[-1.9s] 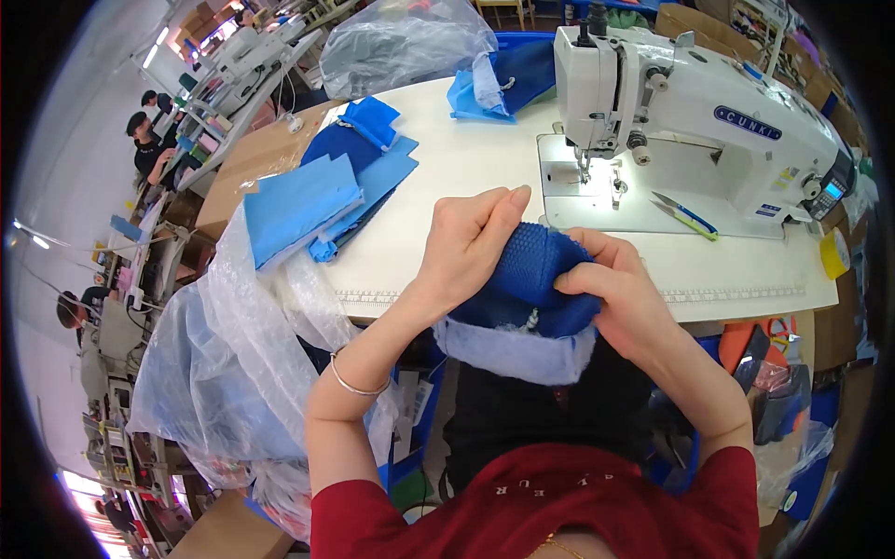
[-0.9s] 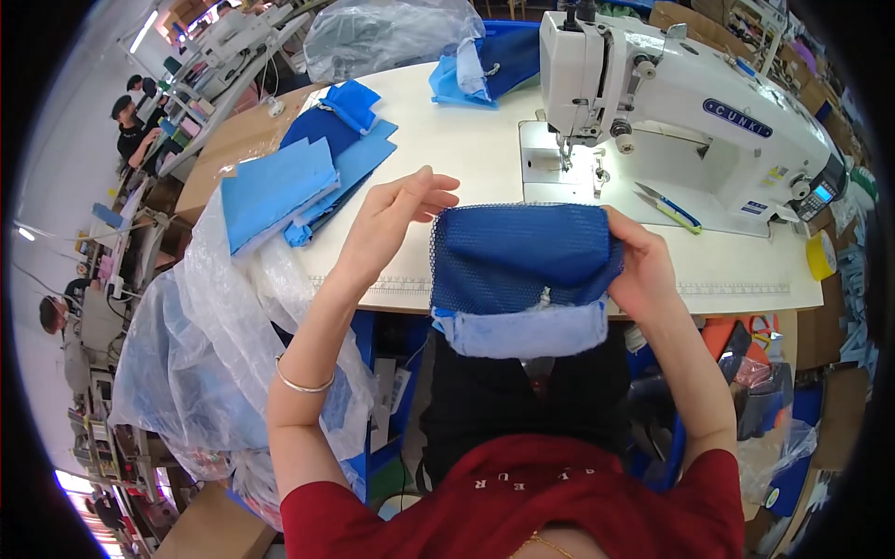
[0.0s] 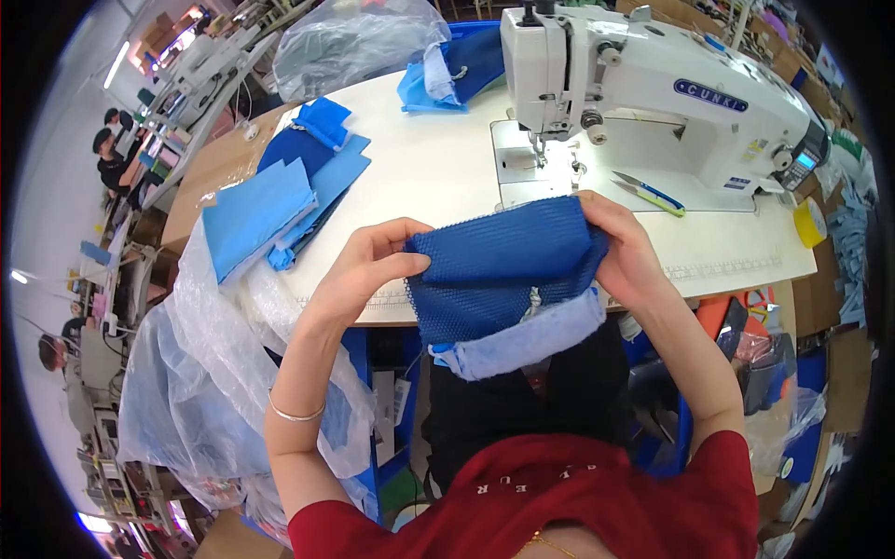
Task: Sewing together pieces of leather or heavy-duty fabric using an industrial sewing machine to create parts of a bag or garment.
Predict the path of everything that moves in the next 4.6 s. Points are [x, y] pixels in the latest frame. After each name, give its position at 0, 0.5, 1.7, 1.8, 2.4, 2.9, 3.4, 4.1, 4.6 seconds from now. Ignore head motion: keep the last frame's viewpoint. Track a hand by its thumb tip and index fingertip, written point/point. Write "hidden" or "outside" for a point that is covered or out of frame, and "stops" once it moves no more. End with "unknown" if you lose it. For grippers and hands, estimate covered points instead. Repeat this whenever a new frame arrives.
blue mesh fabric pouch with gray-green panel: [509, 284] [511, 308] [489, 280] [508, 280] [533, 279] stops
blue and green thread snips: [650, 194] [650, 194] [650, 194] [650, 194] [650, 194] [621, 227] [568, 243] [566, 241] [560, 246]
left hand: [433, 262]/[447, 244] [523, 272]/[506, 254] [484, 204]/[490, 205] [475, 205]/[484, 206] [489, 199]/[513, 223] [492, 201]/[518, 224] [491, 200]/[517, 219] [496, 205]/[517, 222] [501, 208]/[519, 222]
right hand: [590, 198]/[565, 200] [543, 219]/[526, 223] [513, 274]/[505, 243] [524, 245]/[523, 219] [647, 198]/[648, 174] [620, 213]/[605, 220] [554, 263]/[566, 268] [550, 263]/[561, 266] [560, 242]/[550, 254]

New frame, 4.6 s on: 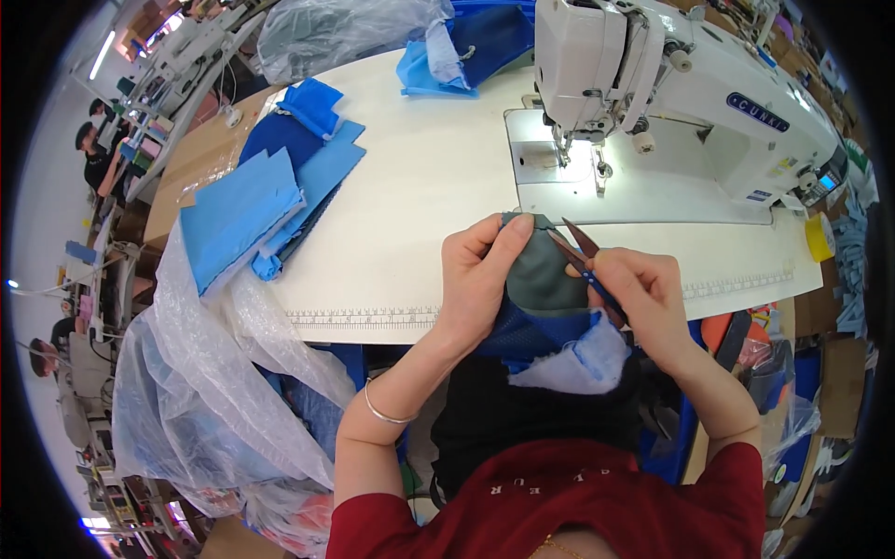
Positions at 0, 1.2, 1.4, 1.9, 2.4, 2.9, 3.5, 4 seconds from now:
blue and green thread snips: [589, 266] [604, 281] [611, 278] stops
right hand: [591, 264]/[576, 274] [602, 262]/[582, 286] [611, 258]/[587, 286] [610, 250]/[586, 284] unknown

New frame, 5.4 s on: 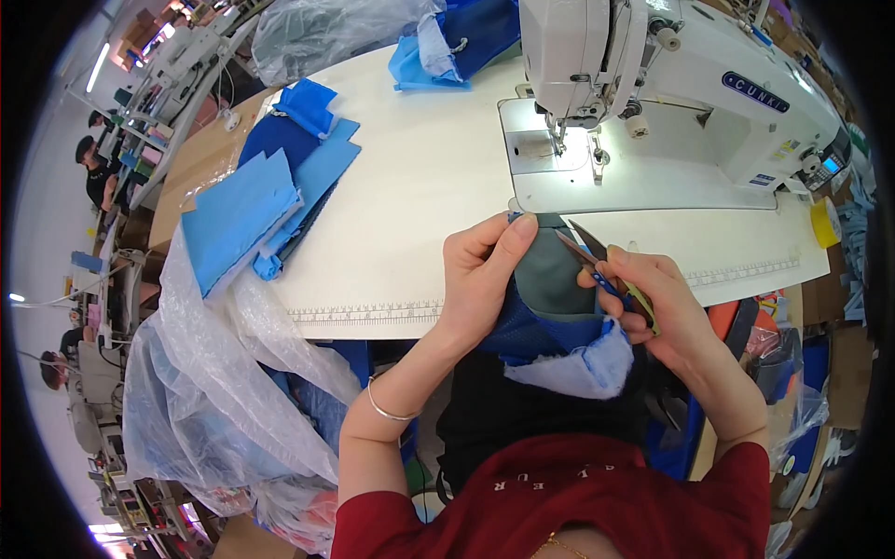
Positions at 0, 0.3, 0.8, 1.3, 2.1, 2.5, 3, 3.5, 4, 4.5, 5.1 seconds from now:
blue mesh fabric pouch with gray-green panel: [557, 310] [556, 310] [555, 312] [554, 305] [556, 311] [557, 313] [557, 321] [561, 322] [564, 317] [574, 320] [573, 322]
blue and green thread snips: [607, 271] [605, 271] [603, 273] [599, 271] [605, 275] [660, 248] [590, 259] [600, 231] [612, 249] [619, 309] [618, 319]
left hand: [525, 220]/[547, 232] [525, 221]/[547, 231] [530, 232]/[544, 231] [533, 227]/[554, 231] [542, 234]/[559, 234] [544, 230]/[562, 235] [549, 238]/[560, 244] [552, 233]/[564, 238] [558, 258]/[550, 238] [534, 299]/[552, 291] [529, 303]/[545, 296]
right hand: [611, 246]/[581, 283] [612, 244]/[580, 279] [609, 251]/[577, 282] [600, 263]/[578, 276] [607, 267]/[585, 282] [651, 262]/[633, 247] [581, 272]/[590, 255] [581, 244]/[592, 224] [587, 264]/[589, 253] [636, 290]/[595, 331] [633, 296]/[596, 349]

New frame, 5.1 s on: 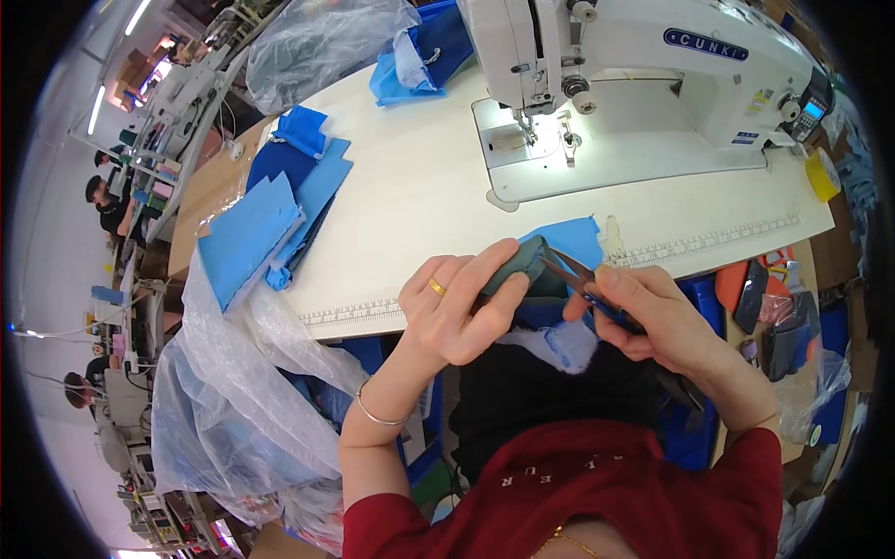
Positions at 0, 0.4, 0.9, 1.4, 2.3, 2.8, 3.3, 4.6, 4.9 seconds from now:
blue and green thread snips: [590, 288] [586, 288] [587, 285] [584, 284] [594, 257] [664, 177] [596, 243] [589, 291] [587, 291]
left hand: [504, 282]/[515, 272] [509, 286]/[519, 273] [507, 283]/[512, 270] [505, 278]/[515, 271] [525, 277]/[526, 273] [511, 274]/[514, 266] [521, 290]/[526, 284] [508, 284]/[520, 281] [509, 286]/[517, 278]
right hand: [600, 263]/[575, 320] [593, 268]/[570, 318] [596, 264]/[572, 318] [592, 264]/[569, 314] [566, 276]/[569, 247] [619, 210]/[615, 219] [575, 251]/[585, 240] [593, 260]/[576, 332] [590, 270]/[570, 327]

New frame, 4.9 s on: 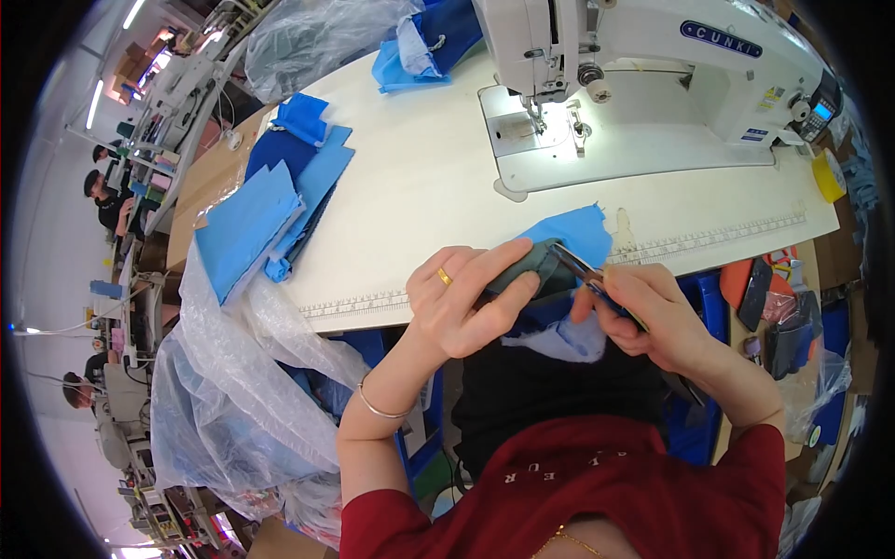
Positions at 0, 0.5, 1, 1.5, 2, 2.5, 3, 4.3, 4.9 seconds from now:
blue mesh fabric pouch with gray-green panel: [554, 288] [558, 290] [564, 297] [551, 290] [562, 291] [564, 301] [562, 304] [539, 292] [403, 250]
blue and green thread snips: [600, 286] [788, 186] [606, 234] [605, 262] [628, 215] [609, 257] [596, 264] [666, 158] [666, 158]
left hand: [518, 279]/[528, 271] [525, 270]/[533, 261] [538, 275]/[542, 262] [527, 253]/[534, 245] [531, 262]/[523, 263] [540, 268]/[533, 278] [533, 280]/[525, 277] [531, 234]/[529, 229] [449, 159]/[440, 164]
right hand: [604, 265]/[581, 322] [794, 175]/[752, 214] [582, 253]/[588, 243] [572, 293]/[582, 289] [616, 233]/[623, 199] [606, 285]/[610, 244] [596, 293]/[605, 261] [562, 227]/[561, 227] [476, 196]/[478, 214]

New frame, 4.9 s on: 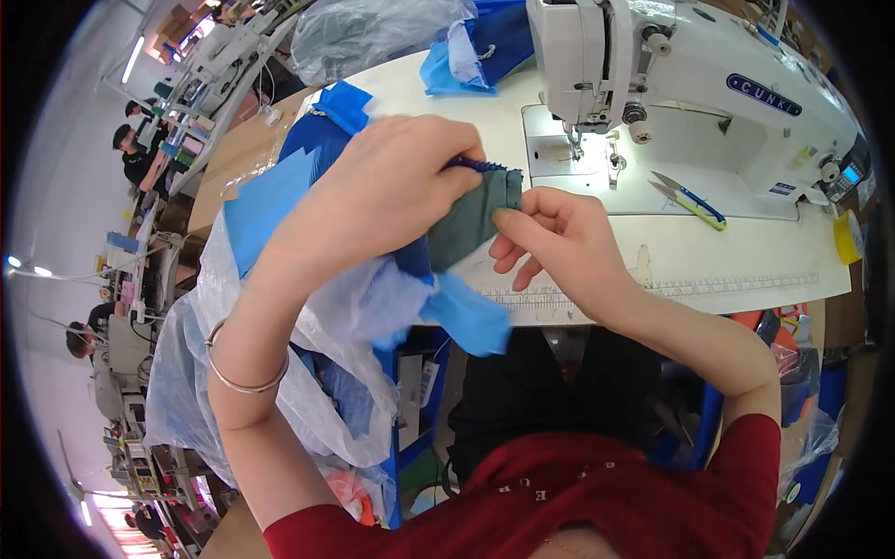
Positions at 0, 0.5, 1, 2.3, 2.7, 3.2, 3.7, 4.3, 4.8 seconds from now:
blue mesh fabric pouch with gray-green panel: [427, 259] [464, 215] [478, 199] [481, 160] [476, 156] [481, 161] [480, 152] [475, 152] [474, 159]
left hand: [483, 178]/[473, 181] [547, 183]/[541, 178] [555, 161]/[552, 158] [546, 194]/[552, 180] [549, 180]/[550, 173] [549, 200]/[557, 179] [558, 187]/[553, 184] [554, 182]/[553, 172] [535, 177]/[547, 165]
right hand: [504, 217]/[503, 234] [582, 225]/[572, 206] [585, 212]/[580, 188] [593, 203]/[589, 189] [589, 186]/[586, 170] [589, 196]/[588, 178] [595, 184]/[593, 177] [598, 197]/[605, 200] [596, 199]/[603, 199]

